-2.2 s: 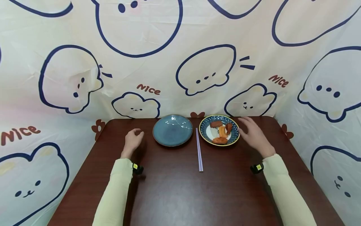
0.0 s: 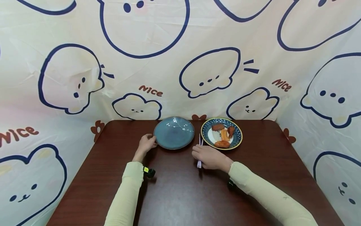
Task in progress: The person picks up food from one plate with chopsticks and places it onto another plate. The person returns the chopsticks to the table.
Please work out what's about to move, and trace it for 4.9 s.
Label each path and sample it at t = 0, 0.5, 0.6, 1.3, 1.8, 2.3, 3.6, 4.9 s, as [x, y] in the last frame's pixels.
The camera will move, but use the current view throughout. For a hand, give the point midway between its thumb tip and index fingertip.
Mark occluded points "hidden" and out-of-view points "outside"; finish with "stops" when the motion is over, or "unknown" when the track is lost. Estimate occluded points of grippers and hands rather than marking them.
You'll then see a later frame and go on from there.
pair of lilac chopsticks: [200, 151] [208, 140] [212, 139] [224, 130] [225, 130] [228, 128] [234, 142] [232, 136]
right hand: [194, 159] [200, 141] [204, 136] [220, 123] [220, 128] [223, 128] [229, 143] [225, 137]

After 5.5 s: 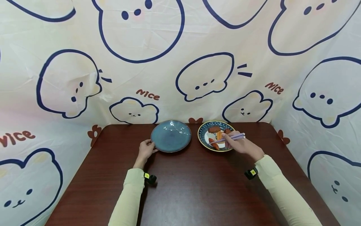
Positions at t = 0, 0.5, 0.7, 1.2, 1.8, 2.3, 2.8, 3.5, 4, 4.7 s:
pair of lilac chopsticks: [227, 139] [227, 141] [228, 141] [228, 143] [229, 141] [225, 133] [224, 132] [227, 139] [226, 143] [224, 148]
right hand: [218, 139] [218, 141] [220, 143] [219, 143] [221, 143] [217, 140] [215, 137] [218, 142] [216, 146] [211, 146]

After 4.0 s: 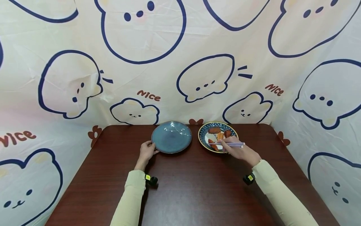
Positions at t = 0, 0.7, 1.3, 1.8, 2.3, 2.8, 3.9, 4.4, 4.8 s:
pair of lilac chopsticks: [226, 144] [224, 149] [221, 151] [217, 148] [215, 147] [212, 146] [205, 147] stops
orange-brown chicken wing piece: [213, 145] [212, 143] [208, 137] [205, 134] [203, 133] [199, 132] [192, 133] [191, 133] [190, 135]
right hand: [217, 147] [212, 147] [210, 145] [208, 143] [205, 142] [201, 142] [194, 143] [193, 144] [191, 144]

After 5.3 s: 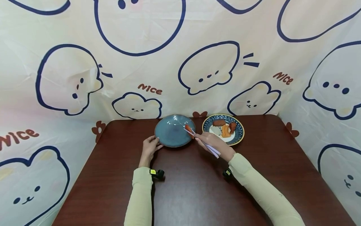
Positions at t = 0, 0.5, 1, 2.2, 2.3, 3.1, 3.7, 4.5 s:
pair of lilac chopsticks: [202, 142] [199, 142] [198, 142] [200, 140] [202, 139] [227, 135] [232, 131] [240, 130]
orange-brown chicken wing piece: [189, 129] [187, 130] [186, 130] [178, 136] stops
right hand: [191, 139] [189, 138] [187, 138] [189, 137] [191, 137] [216, 135] [221, 130] [226, 128]

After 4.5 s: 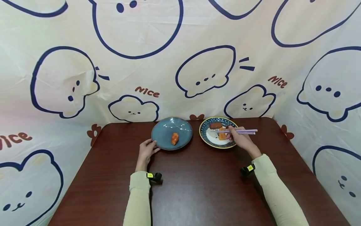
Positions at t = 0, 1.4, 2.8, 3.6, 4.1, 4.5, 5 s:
pair of lilac chopsticks: [236, 132] [221, 140] [221, 141] [220, 144] [220, 144] stops
white food piece: [213, 133] [210, 132] [209, 133] [208, 131] [207, 129] [206, 129] [203, 127]
right hand: [223, 130] [211, 139] [211, 141] [210, 141] [209, 139] [208, 139] [206, 138]

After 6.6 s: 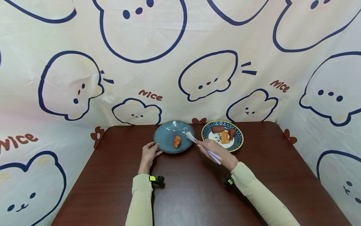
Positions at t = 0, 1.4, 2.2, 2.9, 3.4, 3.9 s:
pair of lilac chopsticks: [204, 149] [198, 150] [201, 150] [213, 148] [228, 144] [240, 143]
white food piece: [190, 136] [184, 139] stops
right hand: [193, 145] [186, 147] [189, 146] [201, 145] [216, 141] [231, 141]

